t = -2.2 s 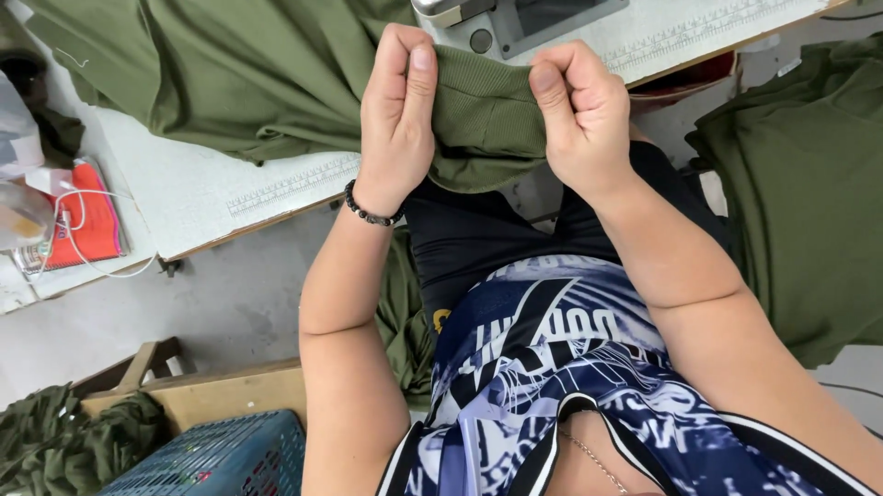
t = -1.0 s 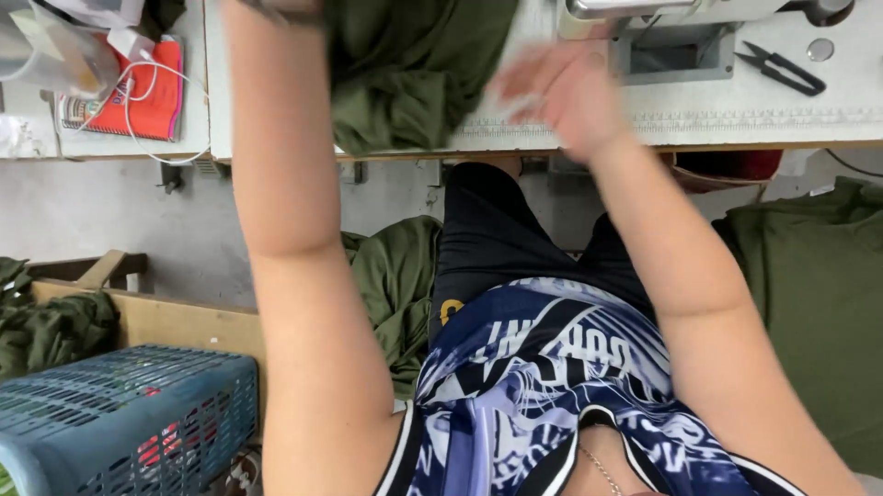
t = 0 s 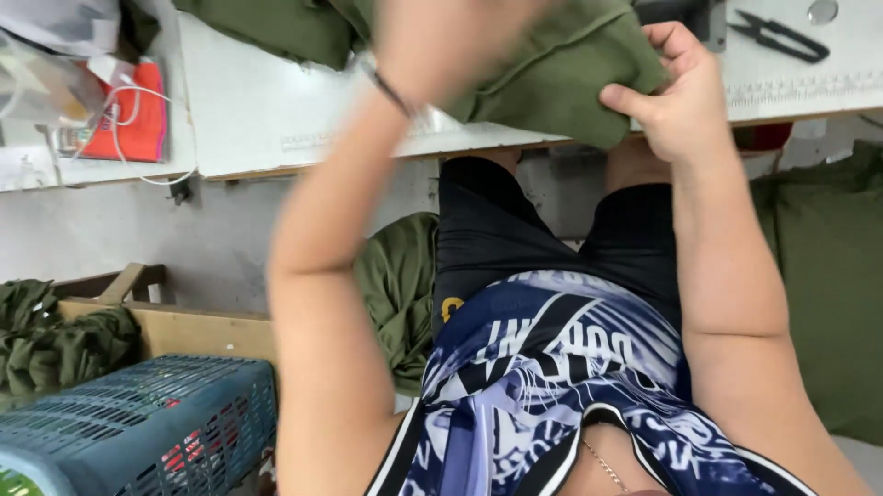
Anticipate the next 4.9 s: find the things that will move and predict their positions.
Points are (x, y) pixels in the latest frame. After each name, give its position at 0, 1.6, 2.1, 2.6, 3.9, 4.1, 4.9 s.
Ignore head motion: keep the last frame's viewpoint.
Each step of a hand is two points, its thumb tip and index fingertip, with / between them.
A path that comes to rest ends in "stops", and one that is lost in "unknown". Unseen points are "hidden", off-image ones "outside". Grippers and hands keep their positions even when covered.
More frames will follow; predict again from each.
olive green shirt: (483, 76) outside outside outside (447, 1) stops
olive green ribbed cuff: hidden hidden hidden (817, 65) (621, 139) (602, 137) (556, 140)
right hand: (598, 91)/(633, 44) (634, 33)/(638, 9) unknown

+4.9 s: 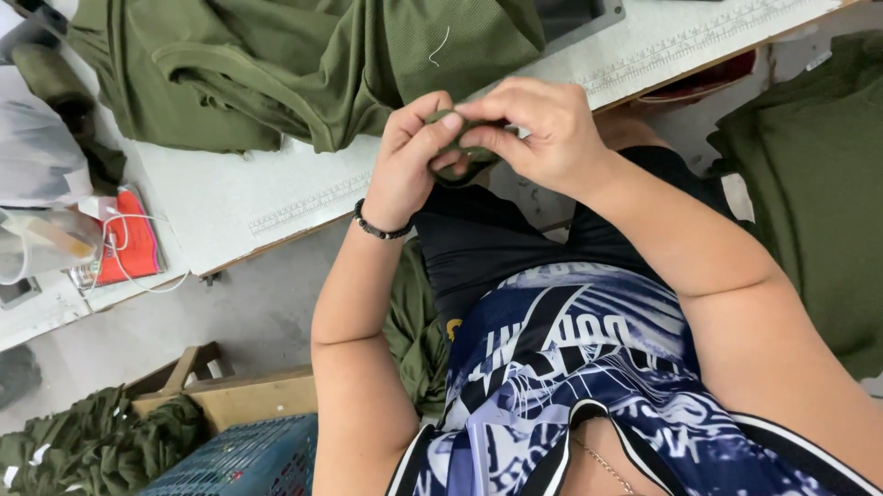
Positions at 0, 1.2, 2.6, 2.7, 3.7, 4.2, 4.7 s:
olive green shirt: (290, 66) (290, 66) (274, 36) (278, 26) (279, 20) (283, 45) (279, 49)
olive green ribbed cuff: (462, 145) (506, 125) (494, 14) (490, 33) (470, 84) (477, 133) (472, 162)
left hand: (458, 116)/(440, 139) (471, 119)/(479, 122) unknown
right hand: (461, 135)/(461, 108) (542, 147)/(521, 107) (495, 41)/(525, 13) (496, 52)/(526, 20) (491, 67)/(539, 53) (493, 80)/(545, 78) (483, 137)/(536, 134)

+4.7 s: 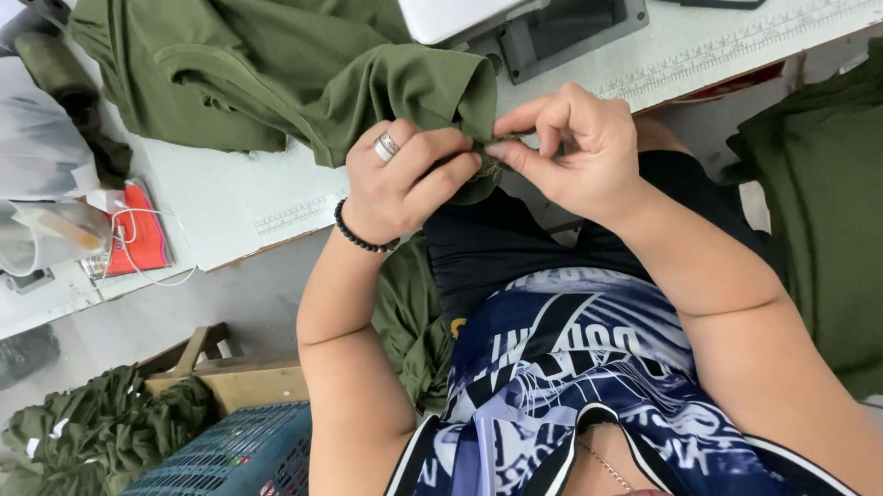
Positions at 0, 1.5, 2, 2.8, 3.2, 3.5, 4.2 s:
olive green shirt: (283, 72) (296, 84) (294, 91) (297, 95) stops
olive green ribbed cuff: (479, 179) (472, 213) (473, 208) (475, 209) (477, 211) (481, 207) (479, 199)
left hand: (462, 153)/(472, 156) (442, 188)/(452, 205) (440, 204)/(460, 210) (447, 189)/(461, 197) (444, 191)/(461, 198) (448, 194)/(460, 194) (482, 181)/(457, 168)
right hand: (491, 151)/(546, 151) (482, 195)/(536, 210) (487, 190)/(541, 200) (491, 191)/(539, 211) (497, 191)/(537, 211) (483, 211)/(537, 211) (503, 175)/(554, 171)

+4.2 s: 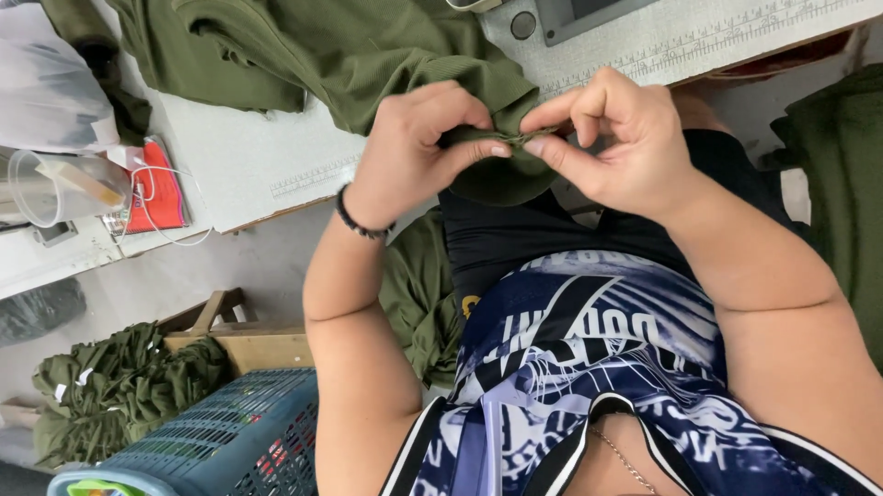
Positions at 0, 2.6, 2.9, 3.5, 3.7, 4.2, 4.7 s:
olive green shirt: (315, 48) outside outside (305, 30) (300, 31) (340, 7) (339, 1)
olive green ribbed cuff: (504, 168) outside outside outside outside outside outside
right hand: (531, 145)/(587, 141) outside outside unknown

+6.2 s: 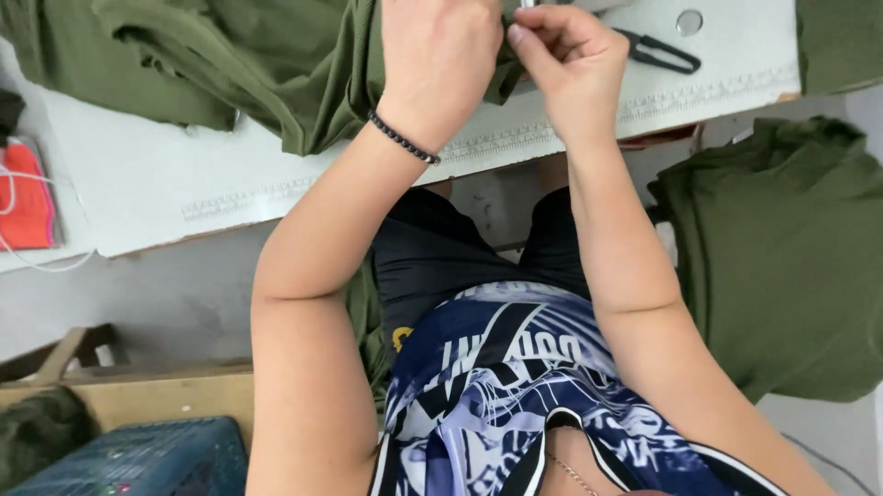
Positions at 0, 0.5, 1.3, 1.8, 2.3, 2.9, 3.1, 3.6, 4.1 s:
olive green shirt: (262, 62) (240, 62) (243, 43) (260, 28) (253, 19) (247, 21) (247, 15) (246, 14) (259, 20)
olive green ribbed cuff: (505, 69) (496, 48) (478, 51) (474, 37) (465, 35) (461, 9) outside (456, 3) (476, 39)
right hand: (515, 30)/(517, 19) (527, 7)/(542, 41) (464, 93)/(477, 95) (472, 84)/(492, 80) (472, 95)/(492, 89) (499, 33)/(505, 44) (482, 24)/(500, 45) (445, 84)/outside (466, 89)/(539, 56)

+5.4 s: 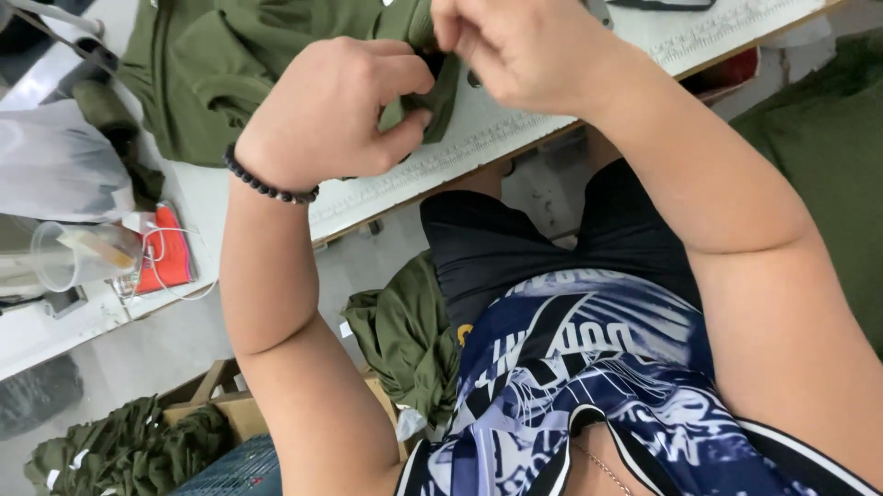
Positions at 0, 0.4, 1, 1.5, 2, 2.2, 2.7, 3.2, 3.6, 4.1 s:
olive green shirt: (262, 62) (262, 75) (287, 79) (296, 78) (299, 78) (303, 75) (310, 68) (326, 67) stops
olive green ribbed cuff: (421, 28) (454, 53) (483, 69) (493, 51) (497, 61) (500, 41) (502, 43) (484, 55) (495, 52) (496, 50)
left hand: (414, 110)/(410, 102) (422, 61)/(425, 63) (477, 102)/(466, 73) (491, 106)/(489, 85) (487, 97)/(476, 96) (476, 85)/(478, 86) (477, 80)/(466, 84) (471, 130)/(474, 142) (509, 132)/(498, 133) (509, 139)/(488, 146)
right hand: (440, 43)/(448, 52) (453, 117)/(465, 68) (478, 125)/(495, 78) (488, 140)/(506, 91) (490, 144)/(511, 93) (489, 134)/(507, 92) (490, 109)/(518, 105) (516, 87)/(543, 73) (511, 46)/(517, 42) (501, 55)/(512, 81)

